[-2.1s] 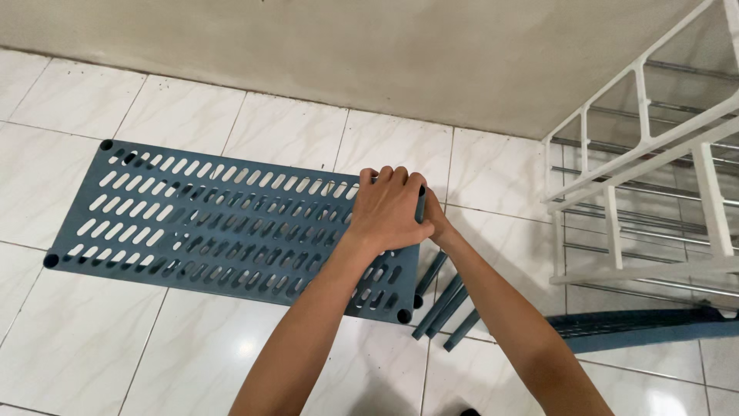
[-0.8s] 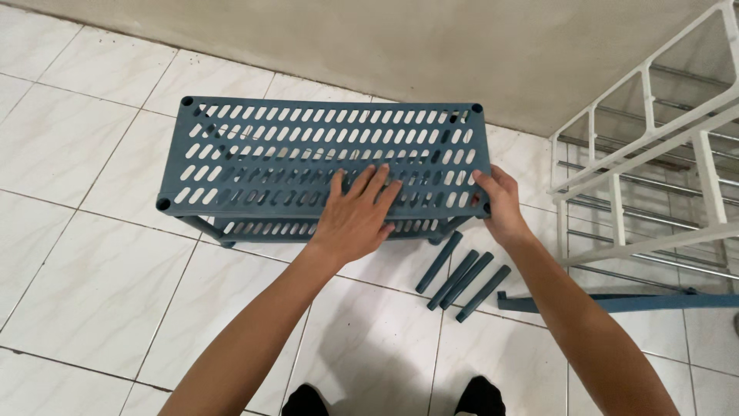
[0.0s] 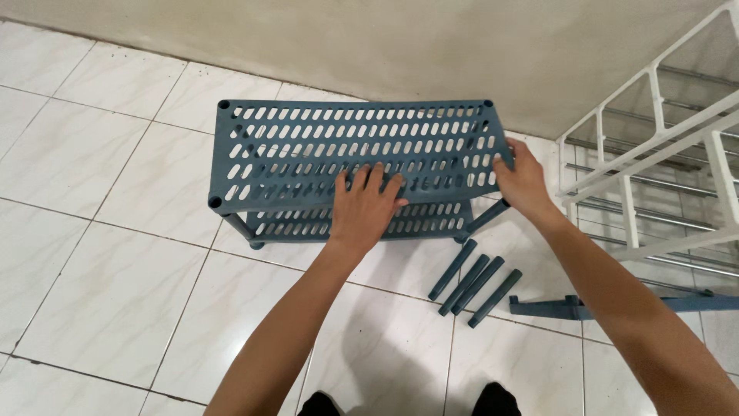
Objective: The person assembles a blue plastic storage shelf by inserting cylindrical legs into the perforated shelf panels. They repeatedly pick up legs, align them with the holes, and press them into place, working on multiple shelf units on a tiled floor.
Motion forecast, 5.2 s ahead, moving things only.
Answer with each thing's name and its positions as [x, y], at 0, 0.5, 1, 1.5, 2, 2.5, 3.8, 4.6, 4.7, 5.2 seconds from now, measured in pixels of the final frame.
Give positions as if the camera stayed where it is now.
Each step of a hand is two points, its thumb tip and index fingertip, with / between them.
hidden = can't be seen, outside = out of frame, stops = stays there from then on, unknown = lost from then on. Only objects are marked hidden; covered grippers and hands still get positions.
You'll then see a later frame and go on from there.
blue perforated shelf panel: [360, 154] [359, 151] [359, 148] [403, 123] [452, 148] [481, 165] [561, 186] [558, 214] [548, 219] [558, 232]
left hand: [404, 203]/[397, 177] [381, 211]/[384, 184] [245, 183]/[202, 173] [274, 180]/[240, 158] [354, 157]/[327, 105] [438, 119]/[409, 119] [602, 170]/[560, 138] [625, 213]/[587, 181] [624, 214]/[582, 185] [601, 231]/[569, 205]
right hand: [498, 157]/[506, 139] [402, 212]/[394, 178] [401, 204]/[394, 188] [439, 185]/[429, 179] [498, 212]/[487, 215] [521, 230]/[502, 228] [672, 250]/[731, 243] [726, 280]/outside [716, 283]/[737, 278] [649, 317]/[664, 293]

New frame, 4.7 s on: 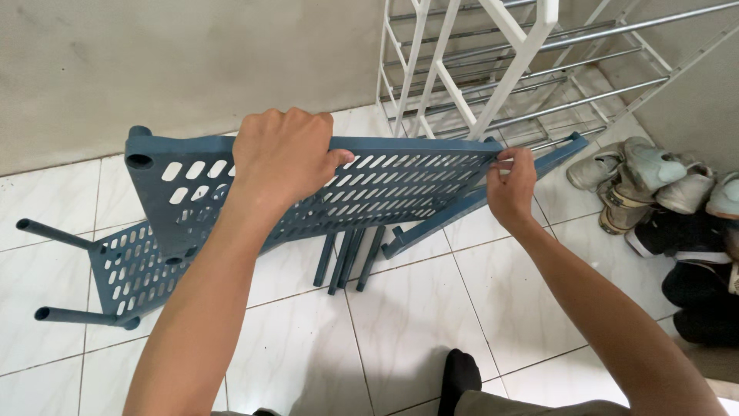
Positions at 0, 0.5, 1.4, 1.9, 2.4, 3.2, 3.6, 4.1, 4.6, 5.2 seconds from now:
blue perforated shelf panel: [335, 185] [357, 189] [490, 207] [499, 207] [499, 212] [497, 219] [486, 219] [491, 220] [498, 274] [498, 274]
left hand: [351, 160]/[310, 152] [360, 179]/[327, 169] [454, 212]/[452, 195] [460, 213]/[459, 198] [448, 207]/[448, 194] [432, 223]/[432, 203] [433, 228]/[432, 191] [436, 234]/[435, 198] [432, 226]/[430, 191] [419, 230]/[417, 208]
right hand: [495, 166]/[501, 156] [473, 216]/[472, 192] [480, 232]/[463, 220] [488, 231]/[468, 221] [483, 226]/[461, 215] [458, 244]/[447, 205] [460, 237]/[452, 201] [459, 244]/[455, 200] [474, 229]/[452, 196] [445, 220]/[445, 198]

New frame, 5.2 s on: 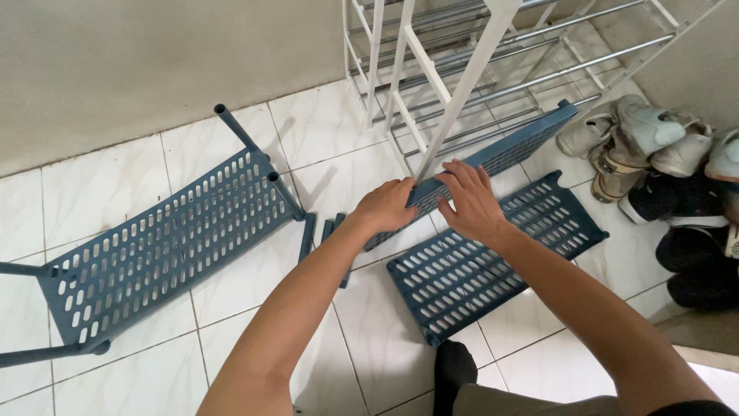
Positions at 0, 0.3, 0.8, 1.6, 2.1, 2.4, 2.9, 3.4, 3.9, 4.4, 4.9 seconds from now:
blue perforated shelf panel with legs: [171, 248] [171, 248] [171, 248] [167, 260] [160, 260] [163, 264] [161, 248] [164, 238] [172, 244] stops
blue cylindrical leg: [286, 195] [286, 195] [290, 194] [295, 192] [299, 203] [299, 203] [294, 194] stops
left hand: [415, 212]/[411, 190] [410, 205]/[405, 180] [312, 174]/[314, 163] [243, 243]/[245, 232] [223, 254]/[224, 245] [222, 256]/[225, 242] [243, 255]/[236, 229] [268, 259]/[258, 223] [273, 260]/[262, 226] stops
right hand: [441, 200]/[440, 177] [421, 196]/[416, 176] [345, 188]/[337, 172] [283, 189]/[295, 167] [299, 190]/[302, 177] [293, 195]/[301, 184] [278, 185]/[286, 193] [277, 188]/[288, 200] [277, 194]/[287, 206] [273, 209]/[283, 211] [274, 192]/[283, 203]

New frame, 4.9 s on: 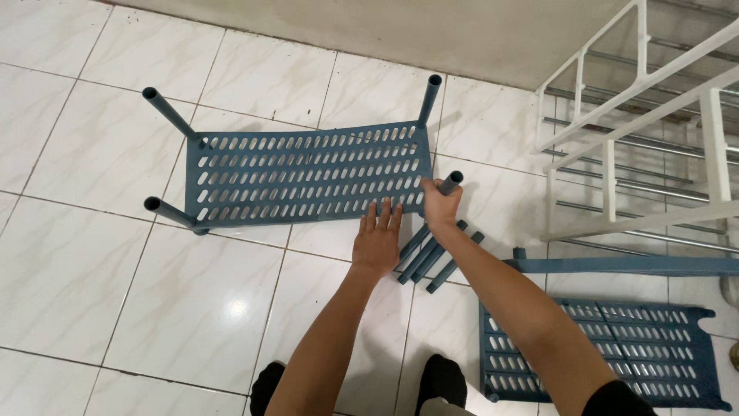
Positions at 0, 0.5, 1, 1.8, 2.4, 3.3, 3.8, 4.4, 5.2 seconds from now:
blue perforated shelf panel with legs: [309, 176] [308, 177] [308, 176] [297, 166] [301, 163] [301, 163] [301, 165] [302, 179] [306, 202]
blue cylindrical leg: [442, 192] [430, 189] [441, 186] [457, 200] [442, 206] [447, 225] [440, 247] stops
left hand: [389, 238]/[396, 205] [388, 244]/[395, 205] [391, 244]/[395, 205] [399, 224]/[396, 194] [404, 235]/[400, 232] [408, 240]/[410, 223] [375, 223]/[376, 191] [379, 221]/[368, 219] [381, 226]/[374, 229]
right hand: [425, 179]/[428, 194] [410, 189]/[417, 196] [416, 181]/[422, 193] [433, 195]/[429, 207] [412, 222]/[420, 217] [432, 231]/[431, 207] [414, 208]/[421, 179] [416, 205]/[422, 198] [420, 204]/[435, 180]

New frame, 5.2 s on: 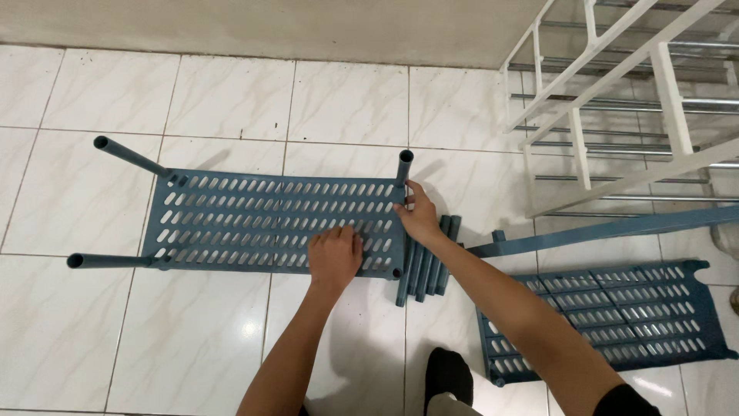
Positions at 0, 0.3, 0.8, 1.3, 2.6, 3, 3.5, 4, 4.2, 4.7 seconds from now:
blue cylindrical leg: [403, 170] [404, 170] [403, 182] [405, 179] [388, 144] [394, 177] [412, 216] [410, 216] stops
left hand: [357, 236]/[350, 240] [399, 187]/[397, 144] [405, 175]/[399, 166] [409, 177]/[409, 164] [406, 145]/[387, 147] [407, 181]/[392, 196] [425, 223]/[407, 229] [419, 226]/[400, 227] [419, 224]/[403, 224] [416, 220]/[417, 213]
right hand: [396, 206]/[408, 179] [398, 206]/[405, 178] [400, 205]/[406, 178] [401, 203]/[407, 179] [395, 204]/[404, 175] [405, 212]/[408, 198] [419, 260]/[414, 250] [417, 241]/[417, 236] [420, 253]/[418, 244] [423, 244]/[420, 240]

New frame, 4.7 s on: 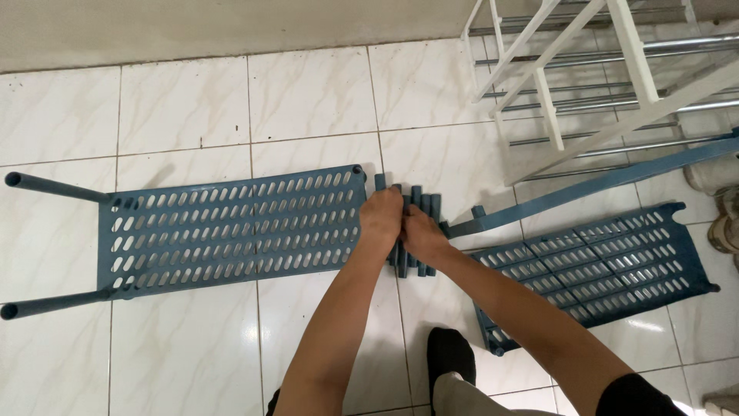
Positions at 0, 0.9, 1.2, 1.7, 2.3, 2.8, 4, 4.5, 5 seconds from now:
blue perforated shelf panel with legs: [234, 229] [234, 229] [229, 236] [233, 237] [238, 222] [245, 210] [305, 193] [299, 202] [291, 199]
blue cylindrical leg: [381, 202] [386, 206] [388, 209] [390, 214] [390, 214] hidden hidden hidden hidden
left hand: [391, 208]/[391, 201] [394, 207]/[396, 199] [348, 210]/[353, 198] [294, 268]/[294, 236] [291, 261]/[298, 229] [290, 253]/[302, 220] [306, 242]/[316, 216] [157, 243]/[167, 216] [210, 287]/[212, 269]
right hand: [402, 232]/[398, 228] [396, 227]/[397, 220] [362, 220]/[358, 211] [351, 282]/[315, 253] [353, 249]/[318, 225] [355, 214]/[326, 198] [393, 211]/[384, 186] [356, 214]/[348, 190] [243, 290]/[229, 268]

